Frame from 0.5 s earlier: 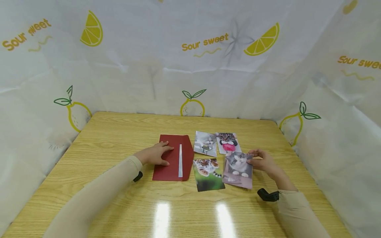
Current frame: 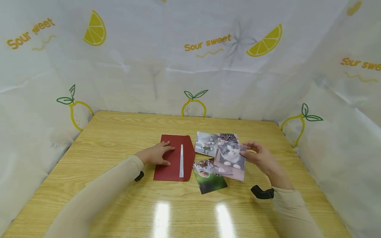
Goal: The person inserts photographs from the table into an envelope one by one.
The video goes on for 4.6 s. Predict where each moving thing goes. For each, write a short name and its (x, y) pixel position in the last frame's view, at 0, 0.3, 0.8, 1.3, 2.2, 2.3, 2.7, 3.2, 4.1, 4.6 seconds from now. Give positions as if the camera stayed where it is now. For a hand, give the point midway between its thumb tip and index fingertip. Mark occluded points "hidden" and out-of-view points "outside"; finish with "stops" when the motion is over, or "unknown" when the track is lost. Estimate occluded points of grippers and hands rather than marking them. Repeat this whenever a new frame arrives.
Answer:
gray and white cat photo: (230, 161) (215, 155) (201, 155) (201, 155) (200, 155) (200, 155) (196, 157) (195, 159) (193, 161) (192, 161)
right hand: (246, 150) (232, 145) (219, 145) (217, 146) (215, 145) (214, 145) (212, 146) (208, 146) (206, 149) (205, 151)

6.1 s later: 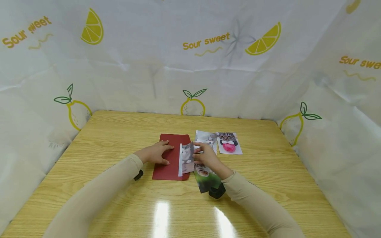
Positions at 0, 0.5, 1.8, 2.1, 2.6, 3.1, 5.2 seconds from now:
right hand: (197, 149) (195, 149) (191, 151) (190, 152) (189, 153) (187, 153) (185, 155)

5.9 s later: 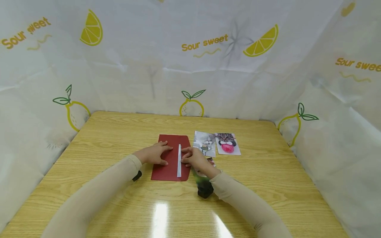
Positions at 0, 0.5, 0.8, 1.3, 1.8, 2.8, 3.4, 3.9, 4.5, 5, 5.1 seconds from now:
tiger photo with green background: (201, 178) (201, 178) (201, 178) (201, 178) (206, 175) (208, 176) (209, 170) (207, 157) (198, 155) (195, 155) (195, 155)
right hand: (185, 156) (202, 148) (217, 148) (218, 159) (216, 164) (219, 164) (220, 157) (221, 148) (215, 149) (211, 150) (211, 150)

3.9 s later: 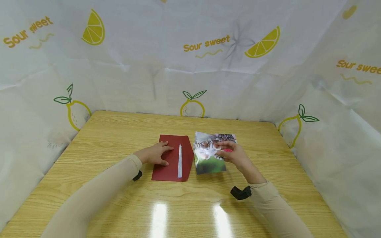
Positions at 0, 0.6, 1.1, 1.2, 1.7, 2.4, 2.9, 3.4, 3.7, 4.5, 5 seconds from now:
tiger photo with green background: (210, 157) (201, 155) (197, 155) (197, 155) (196, 156) (195, 159) (193, 159) (191, 160) stops
right hand: (222, 149) (215, 149) (212, 150) (212, 150) (210, 151) (207, 153) (206, 155) (203, 154) stops

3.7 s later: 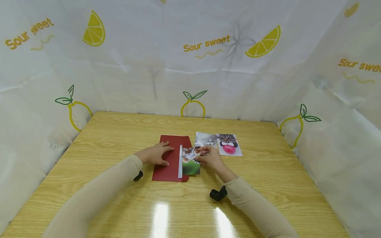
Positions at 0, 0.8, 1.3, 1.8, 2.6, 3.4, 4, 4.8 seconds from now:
right hand: (201, 155) (204, 155) (202, 154) (200, 154) (196, 153) (194, 154) (192, 155) (191, 157)

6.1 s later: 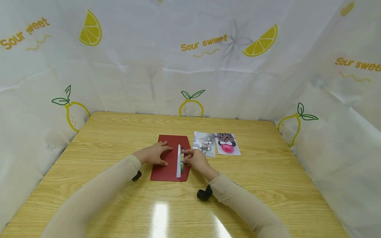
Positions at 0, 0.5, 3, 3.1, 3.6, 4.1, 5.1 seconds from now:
right hand: (187, 157) (186, 157) (223, 139) (229, 138) (243, 139) (243, 143) (240, 147)

